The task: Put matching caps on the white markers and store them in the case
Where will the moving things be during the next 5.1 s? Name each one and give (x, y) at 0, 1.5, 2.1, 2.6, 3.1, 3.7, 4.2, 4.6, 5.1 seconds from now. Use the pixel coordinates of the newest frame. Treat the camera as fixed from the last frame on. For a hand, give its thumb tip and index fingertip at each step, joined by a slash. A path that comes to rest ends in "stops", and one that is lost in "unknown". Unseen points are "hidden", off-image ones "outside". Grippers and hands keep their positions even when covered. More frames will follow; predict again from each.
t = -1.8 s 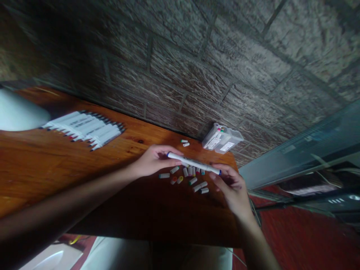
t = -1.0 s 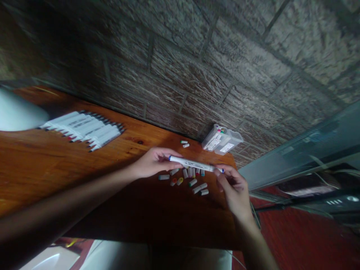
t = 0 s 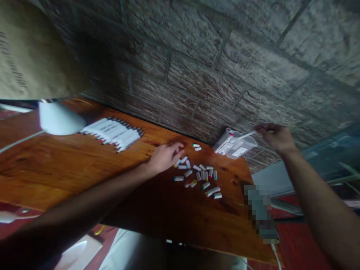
white marker with blue caps: (247, 135) (229, 141) stops
white marker with teal-green tip: (129, 143) (192, 161) (200, 163) (218, 162) (225, 167) (213, 177) (208, 181) (208, 189) (201, 160)
white cap with teal-green end: (178, 178) (178, 178) (178, 178) (179, 179) (186, 167) (187, 177) (179, 176) (180, 184) (181, 162)
left hand: (182, 151)/(182, 149) (187, 154)/(190, 149) (194, 160)/(196, 155) (186, 178)/(187, 175) (189, 173)/(190, 170) (195, 184)/(196, 178) (184, 146)/(200, 162) (185, 149)/(200, 169) (193, 163)/(192, 164)
right hand: (256, 128)/(257, 129) (220, 162)/(218, 162) (202, 174)/(199, 170) (211, 169)/(208, 164) (215, 168)/(213, 163) (215, 164)/(211, 179) (206, 172)/(202, 184) (202, 183)/(197, 197) (214, 172)/(217, 170)

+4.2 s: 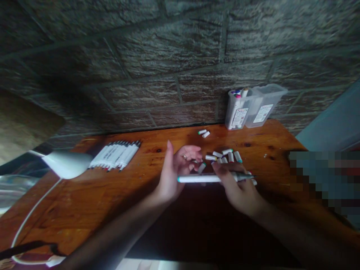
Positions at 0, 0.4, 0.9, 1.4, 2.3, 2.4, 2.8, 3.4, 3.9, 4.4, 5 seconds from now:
white marker with teal-green tip: (214, 178) (218, 193) (200, 150) (206, 156) (217, 182) (214, 179) (205, 156) (210, 154) (273, 66) (249, 94) (238, 109)
white cap with teal-green end: (184, 179) (185, 189) (185, 159) (189, 162) (187, 163) (187, 163) (186, 164) (186, 165) (239, 80) hidden hidden
white cap with teal-green end: (238, 157) (238, 157) (238, 157) (232, 147) (239, 182) (236, 180) (221, 150) (229, 147) (316, 41) (257, 94) (243, 94)
white marker with dark teal tip: (130, 155) (130, 155) (130, 155) (130, 155) (130, 155) (130, 155) (130, 155) (130, 155) (130, 155) (130, 155) (155, 150)
left hand: (168, 141)/(201, 153) (170, 145)/(202, 162) (195, 156)/(197, 158) (199, 162)/(201, 156) (214, 186)/(218, 181) (212, 183)/(217, 176) (200, 165)/(200, 153) (199, 166)/(201, 154) (188, 156)/(191, 144) (176, 149)/(176, 143) (143, 149)/(139, 146)
right hand: (212, 164)/(215, 180) (209, 182)/(213, 202) (232, 155)/(236, 151) (235, 149)/(232, 145) (231, 139)/(222, 163) (231, 138)/(222, 160) (229, 149)/(226, 149) (227, 155)/(225, 141) (301, 51)/(306, 41) (245, 100)/(245, 95) (254, 129)/(249, 125)

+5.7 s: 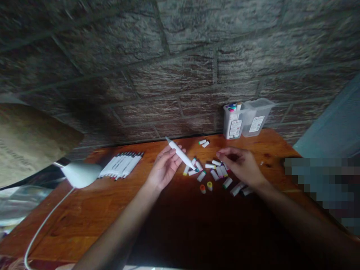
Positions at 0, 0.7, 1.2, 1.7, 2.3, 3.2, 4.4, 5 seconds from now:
white marker with dark teal tip: (182, 154) (189, 160) (201, 172) (216, 156) (221, 152) (223, 150) (213, 163) (206, 179)
white cap with turquoise end: hidden hidden hidden hidden (196, 161) (200, 162) (204, 168) hidden
left hand: (178, 150)/(177, 146) (184, 155)/(185, 149) (198, 168)/(200, 163) (200, 163)/(202, 160) (198, 164)/(198, 163) (199, 164)/(199, 157) (206, 172)/(205, 166) (209, 181)/(207, 178)
right hand: (219, 155)/(218, 154) (215, 161)/(213, 161) (204, 182)/(213, 178) (216, 160)/(213, 152) (219, 156)/(216, 154) (220, 153)/(221, 153) (210, 172)/(207, 167) (205, 191)/(204, 188)

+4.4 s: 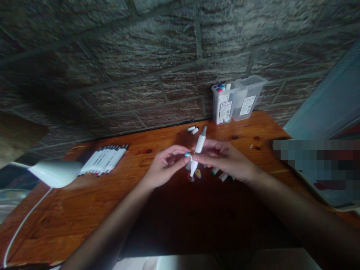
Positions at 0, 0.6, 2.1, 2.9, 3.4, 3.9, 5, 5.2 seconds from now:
white marker with dark teal tip: (198, 151) (192, 168) (210, 144) (211, 143) (212, 142) (216, 137) stops
white cap with turquoise end: (190, 157) hidden (190, 154) (185, 150) (185, 151) (183, 148) (180, 146) (180, 147)
left hand: (191, 161)/(191, 155) (196, 170)/(194, 167) (190, 159)/(187, 151) (185, 153)/(184, 145) (185, 153)/(184, 149) (185, 156)/(184, 145) (182, 152)/(183, 145) (183, 152)/(184, 145)
right hand: (194, 161)/(192, 156) (189, 182)/(189, 178) (202, 141)/(208, 150) (201, 141)/(206, 150) (204, 136)/(210, 148) (211, 130)/(214, 147) (207, 131)/(219, 152) (210, 130)/(214, 144)

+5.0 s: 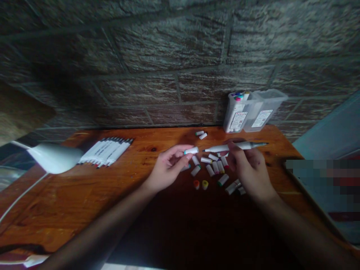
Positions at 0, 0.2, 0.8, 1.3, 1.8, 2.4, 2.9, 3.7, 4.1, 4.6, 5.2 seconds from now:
white marker with dark teal tip: (234, 147) (235, 147) (231, 152) (230, 153) (228, 154) (227, 154) (226, 155) (223, 158) (220, 159) (216, 163) (214, 165)
white cap with turquoise end: (191, 151) (191, 151) (192, 152) (192, 153) (193, 154) (193, 155) (193, 156) (195, 158) (196, 160) (199, 164) (198, 163)
left hand: (192, 157)/(194, 150) (193, 157)/(194, 150) (195, 158)/(196, 151) (195, 157)/(196, 151) (195, 159)/(196, 152) (195, 159)/(196, 153) (196, 160)/(197, 154) (197, 163)/(198, 156) (197, 163)/(199, 157) (200, 168)/(203, 163) (200, 169)/(203, 163)
right hand: (225, 141)/(234, 165) (229, 140)/(228, 155) (225, 145)/(225, 159) (222, 146)/(227, 163) (221, 147)/(223, 162) (220, 147)/(223, 165) (218, 149)/(221, 165) (214, 156)/(217, 168) (212, 158)/(214, 169) (207, 164)/(207, 170) (205, 168)/(206, 172)

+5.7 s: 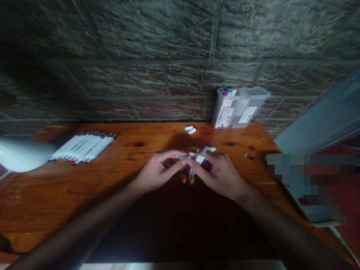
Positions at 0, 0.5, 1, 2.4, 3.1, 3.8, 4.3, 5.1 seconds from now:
white marker with dark teal tip: (199, 160) (198, 162) (198, 164) (196, 167) (198, 161) (209, 153) (210, 153) (217, 145)
white cap with turquoise end: (185, 157) (186, 160) (186, 161) hidden (187, 166) (184, 153) (182, 149) (179, 147)
left hand: (186, 164)/(191, 158) (188, 165)/(191, 162) (188, 166)/(192, 163) (188, 173)/(192, 172) (190, 172)/(194, 170) (182, 157)/(187, 151) (179, 153)/(184, 149) (179, 152)/(182, 146)
right hand: (189, 163)/(193, 168) (189, 166)/(191, 167) (189, 166)/(190, 169) (187, 171)/(191, 174) (190, 165)/(194, 169) (202, 146)/(205, 159) (203, 143)/(204, 157) (209, 139)/(210, 151)

